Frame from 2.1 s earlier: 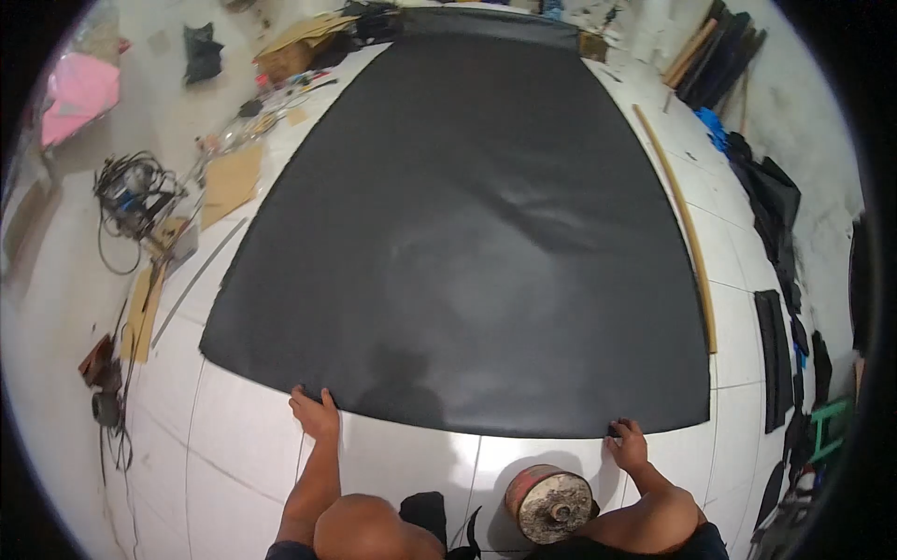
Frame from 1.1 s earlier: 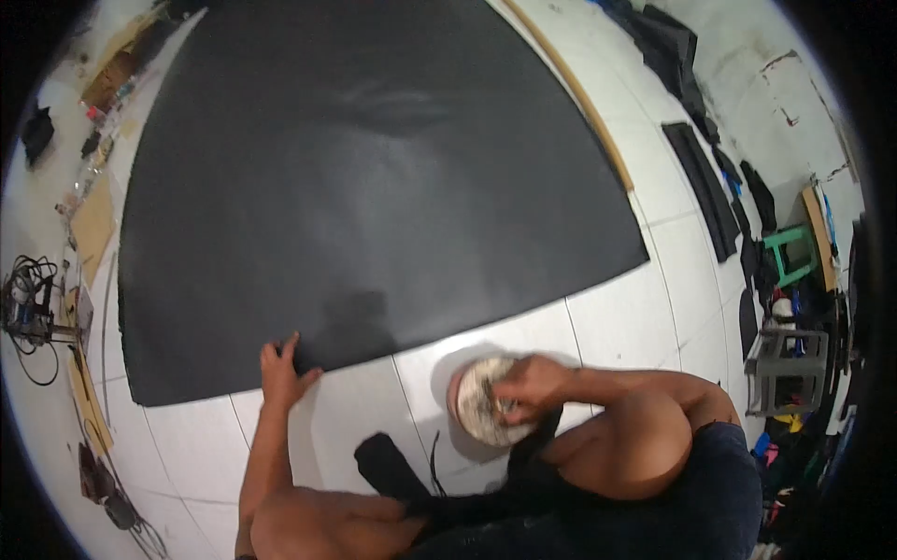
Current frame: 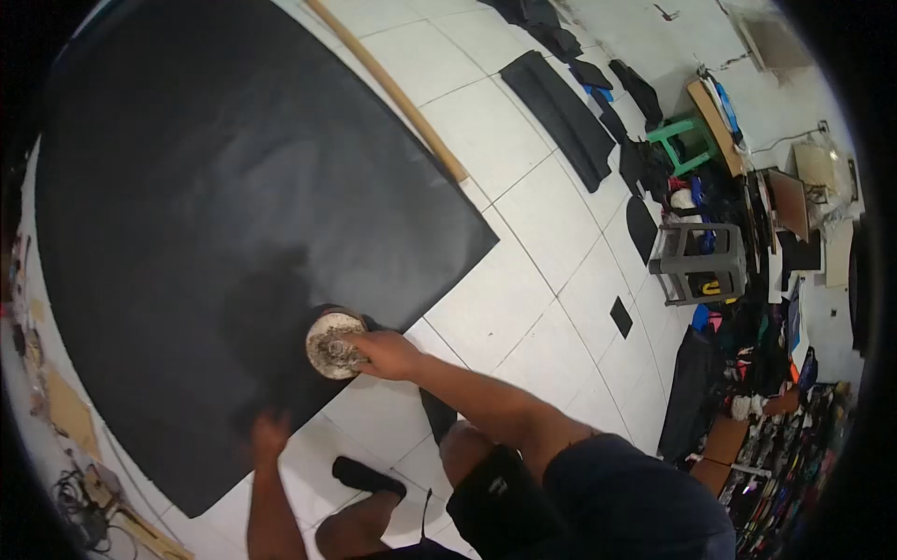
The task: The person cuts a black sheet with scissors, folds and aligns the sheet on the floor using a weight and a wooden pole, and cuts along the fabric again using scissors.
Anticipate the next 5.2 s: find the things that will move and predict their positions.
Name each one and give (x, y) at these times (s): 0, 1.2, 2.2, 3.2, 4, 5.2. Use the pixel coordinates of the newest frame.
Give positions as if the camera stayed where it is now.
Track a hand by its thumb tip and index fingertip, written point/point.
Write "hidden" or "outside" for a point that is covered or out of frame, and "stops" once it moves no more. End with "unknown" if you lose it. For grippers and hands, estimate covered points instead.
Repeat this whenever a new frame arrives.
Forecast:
long tan pole: (392, 88) (392, 88) (392, 88) (392, 88) (392, 88) outside
left hand: (288, 416)/(271, 406) (498, 147)/(460, 168) outside outside outside outside
right hand: (357, 367)/(344, 334) (686, 113)/(683, 119) outside unknown

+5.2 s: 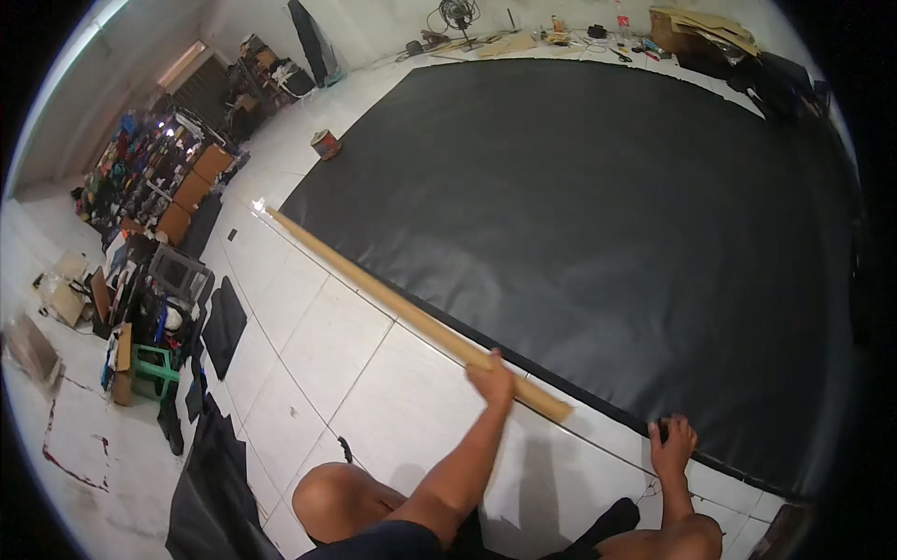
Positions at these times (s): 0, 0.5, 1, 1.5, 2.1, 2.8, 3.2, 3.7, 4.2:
long tan pole: (413, 315) (506, 275) (550, 279) (683, 230) (733, 261) (421, 288) (415, 352) (429, 362) (429, 362)
black-handled scissors: (674, 549) (674, 549) (674, 549) (674, 549) (674, 549) hidden hidden (697, 540) (690, 543)
left hand: (495, 349)/(483, 360) (589, 368)/(574, 373) (553, 367)/(527, 338) (554, 368)/(528, 338) (507, 338)/(490, 345) (473, 357)/(484, 363) (469, 374)/(449, 382) (603, 396)/(606, 364) (658, 448)/(669, 433)
right hand: (652, 432)/(665, 422) (647, 410)/(657, 379) (648, 384)/(647, 359) (700, 391)/(716, 370) (713, 402)/(734, 388) (527, 378)/(523, 345) (568, 418)/(574, 394) (673, 542)/(675, 552) (664, 547)/outside

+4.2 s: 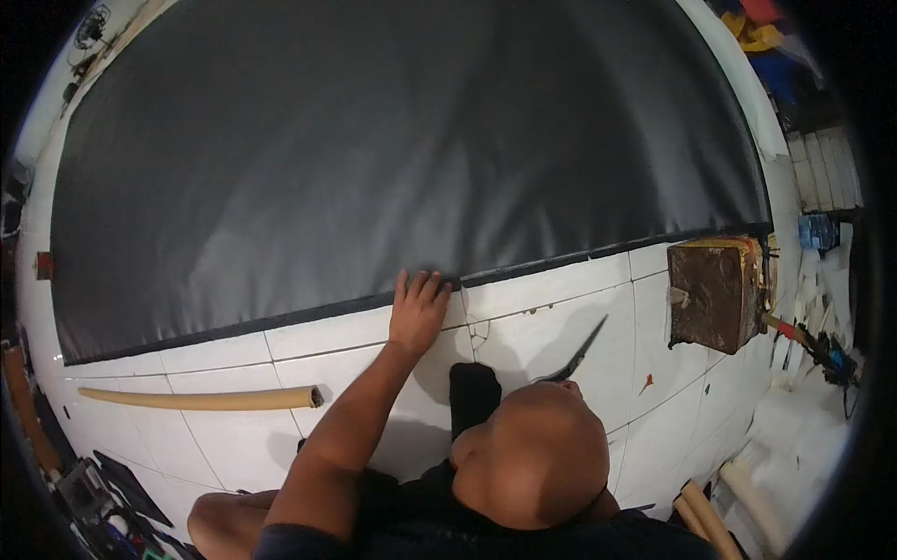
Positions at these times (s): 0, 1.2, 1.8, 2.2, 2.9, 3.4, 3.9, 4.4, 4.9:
black-handled scissors: (577, 358) (474, 326) (467, 307) (469, 303) (458, 264) (451, 230) (439, 171) (429, 131) (418, 94)
left hand: (444, 304)/(445, 282) (446, 296)/(450, 281) (446, 318)/(448, 284) (449, 327)/(447, 289) stops
right hand: (548, 382)/(557, 393) (464, 360)/(474, 365) (457, 342)/(464, 351) (457, 330)/(470, 343) (447, 295)/(459, 309) (438, 256)/(451, 275) (423, 188)/(433, 221) (415, 148)/(430, 175) (403, 105)/(418, 131)

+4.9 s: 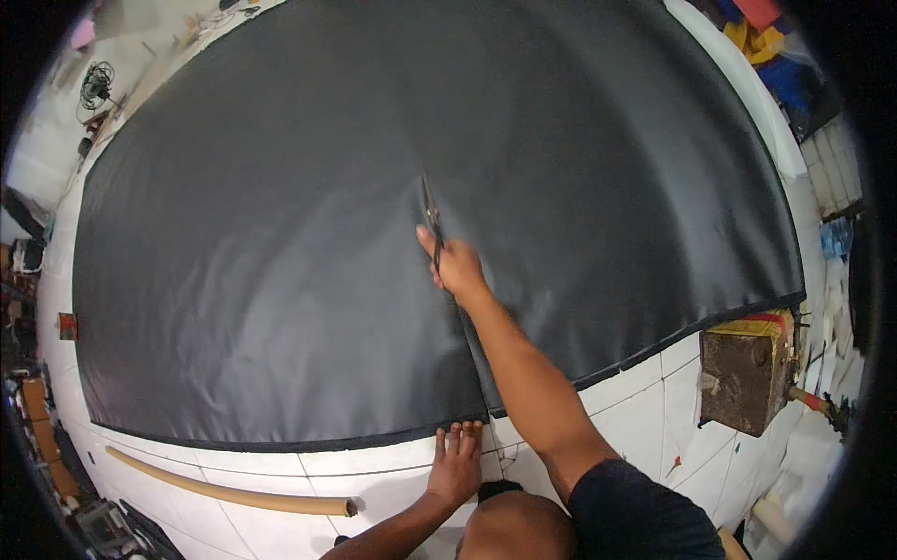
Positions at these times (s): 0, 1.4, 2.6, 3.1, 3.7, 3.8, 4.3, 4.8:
black-handled scissors: (433, 220) (405, 101) (377, 11) (376, 12) outside outside outside outside
left hand: (474, 459)/(474, 425) (437, 233)/(408, 195) (439, 240)/(413, 210) (358, 57)/(339, 48) (360, 53)/(343, 45) (361, 55)/(342, 47) (363, 57)/(344, 52) unknown
right hand: (418, 234)/(437, 260) (401, 147)/(417, 169) (371, 37)/(383, 54) (375, 43)/(387, 57) (366, 7)/(376, 18) (364, 1)/(375, 12) outside outside

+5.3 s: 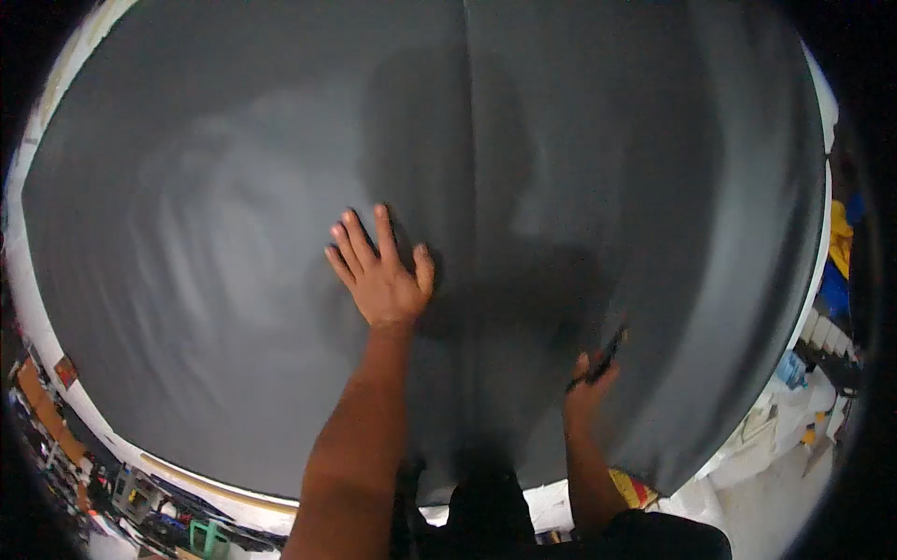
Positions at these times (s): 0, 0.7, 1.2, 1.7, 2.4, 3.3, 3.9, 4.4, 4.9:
black-handled scissors: (603, 358) (584, 400) (547, 504) (523, 504) stops
black leatherette sheet with rolled end: (645, 224) (645, 224) (645, 224) (645, 224) (614, 459) outside hidden hidden hidden
left hand: (414, 240)/(375, 204) (421, 388)/(378, 364) (285, 536)/(278, 532) outside/(329, 557) outside outside unknown
right hand: (579, 353)/(603, 345) (551, 411)/(582, 411) (531, 511)/(543, 504) (509, 504)/(512, 501) (486, 502)/(502, 495) outside outside outside outside

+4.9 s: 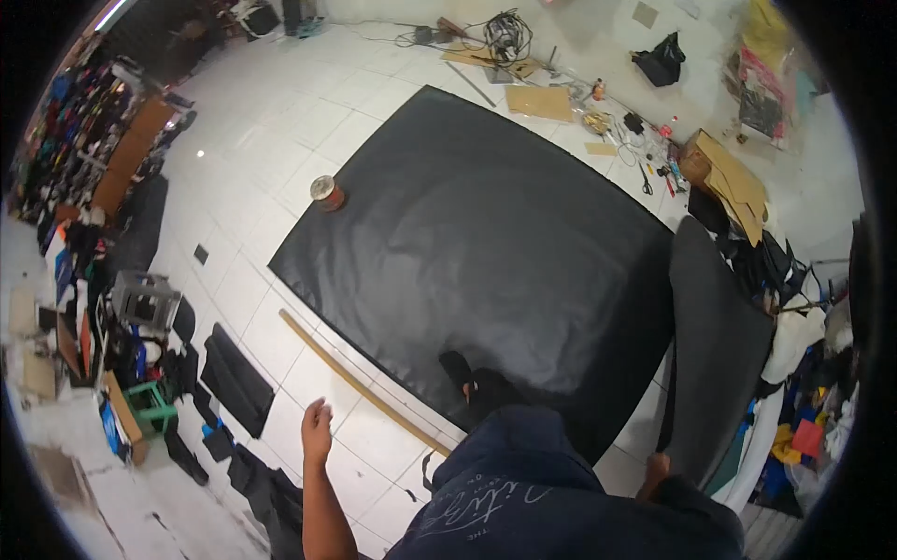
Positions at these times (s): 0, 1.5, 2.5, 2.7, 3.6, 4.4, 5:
round red tin can weight: (327, 193) (327, 193) hidden hidden (330, 197) (311, 182) (308, 177)
black leatherette sheet with rolled end: (715, 350) (466, 204) hidden hidden (440, 270) (436, 265) (409, 249)
left hand: (327, 408)/(325, 401) (226, 136)/(226, 140) unknown
right hand: (656, 452)/(654, 457) (320, 186)/(327, 192) unknown

